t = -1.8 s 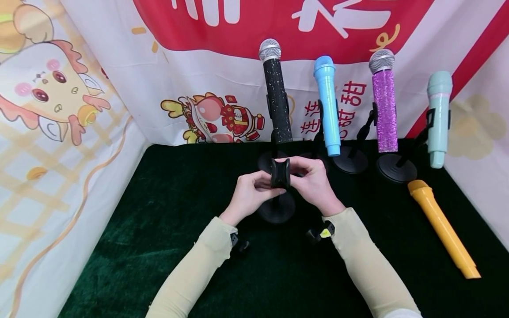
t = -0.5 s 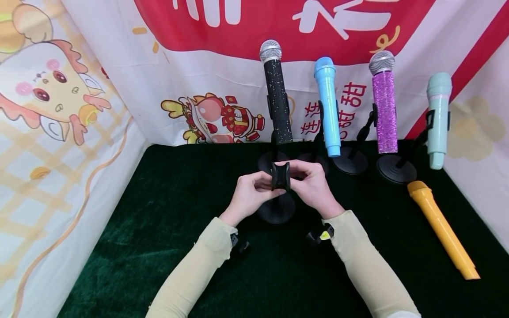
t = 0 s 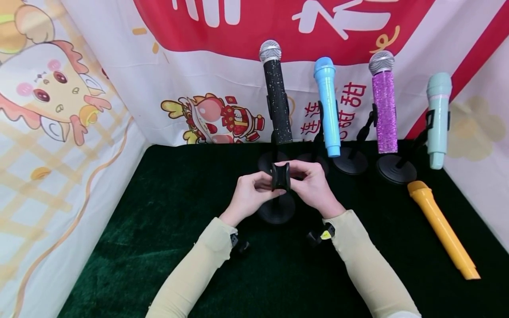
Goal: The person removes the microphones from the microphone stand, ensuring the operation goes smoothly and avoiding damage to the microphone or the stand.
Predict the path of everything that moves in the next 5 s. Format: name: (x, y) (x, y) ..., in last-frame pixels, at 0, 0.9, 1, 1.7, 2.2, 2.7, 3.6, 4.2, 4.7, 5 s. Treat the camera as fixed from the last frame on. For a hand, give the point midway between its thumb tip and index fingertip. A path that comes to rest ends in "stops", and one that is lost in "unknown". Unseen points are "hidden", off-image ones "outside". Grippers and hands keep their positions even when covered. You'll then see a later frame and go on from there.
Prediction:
black desktop microphone stand: (278, 188) (278, 189) (278, 189) (278, 188) (278, 188) (253, 181) (181, 157) (166, 152) stops
left hand: (276, 184) (276, 184) (276, 184) (277, 184) (277, 184) (252, 170) (178, 144) (160, 142) (160, 142) (156, 148)
right hand: (273, 171) (272, 171) (272, 171) (279, 168) (287, 164) (286, 157) (273, 134) (269, 136) (269, 133) (271, 137)

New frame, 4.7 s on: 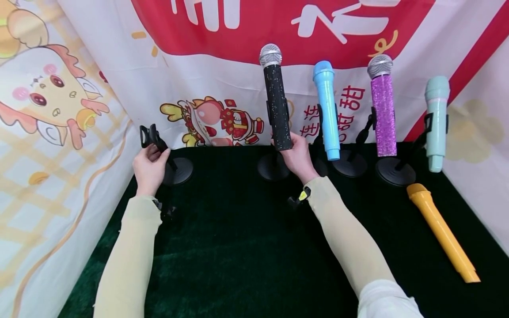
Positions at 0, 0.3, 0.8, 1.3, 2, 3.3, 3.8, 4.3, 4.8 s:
black desktop microphone stand: (276, 149) (276, 152) (275, 162) (268, 182) stops
black glitter microphone: (277, 97) (278, 103) (282, 110) (266, 139) (271, 137) (271, 137) (270, 136) (270, 133) (271, 130)
left hand: (159, 145) (155, 151) (180, 163) (223, 176) (245, 178) (268, 179) stops
right hand: (268, 136) (270, 140) (273, 151) (263, 176) (281, 162) (272, 126) (267, 122) (267, 119) (267, 115)

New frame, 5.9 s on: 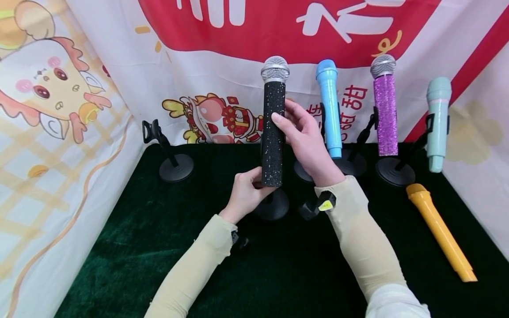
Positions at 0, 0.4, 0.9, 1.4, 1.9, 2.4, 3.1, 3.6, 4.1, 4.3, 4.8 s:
black glitter microphone: (274, 122) (274, 123) (273, 122) (274, 123) (273, 121) (273, 118) (273, 110) (275, 105) (275, 100) stops
right hand: (272, 107) (273, 113) (270, 127) (269, 128) (269, 125) (269, 118) (270, 112) (271, 107) stops

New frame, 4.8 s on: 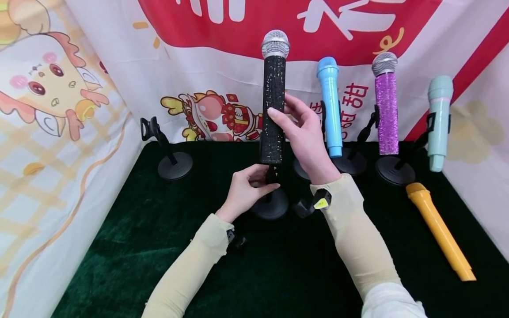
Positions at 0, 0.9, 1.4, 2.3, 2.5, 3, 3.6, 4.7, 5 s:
black glitter microphone: (274, 98) (273, 99) (274, 98) (275, 91) (276, 87) (276, 81) (278, 77) (281, 72) (316, 52)
right hand: (271, 101) (270, 113) (270, 110) (271, 103) (272, 100) (271, 95) (273, 90) (277, 83) (307, 65)

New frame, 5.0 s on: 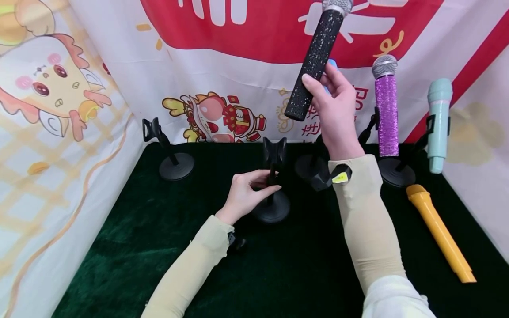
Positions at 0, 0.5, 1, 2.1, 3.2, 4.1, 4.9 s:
black glitter microphone: (317, 55) (325, 70) (335, 84) (359, 102) (384, 128) (409, 158) (412, 187)
right hand: (308, 67) (316, 81) (324, 97) (345, 116) (371, 140) (400, 169) (410, 192)

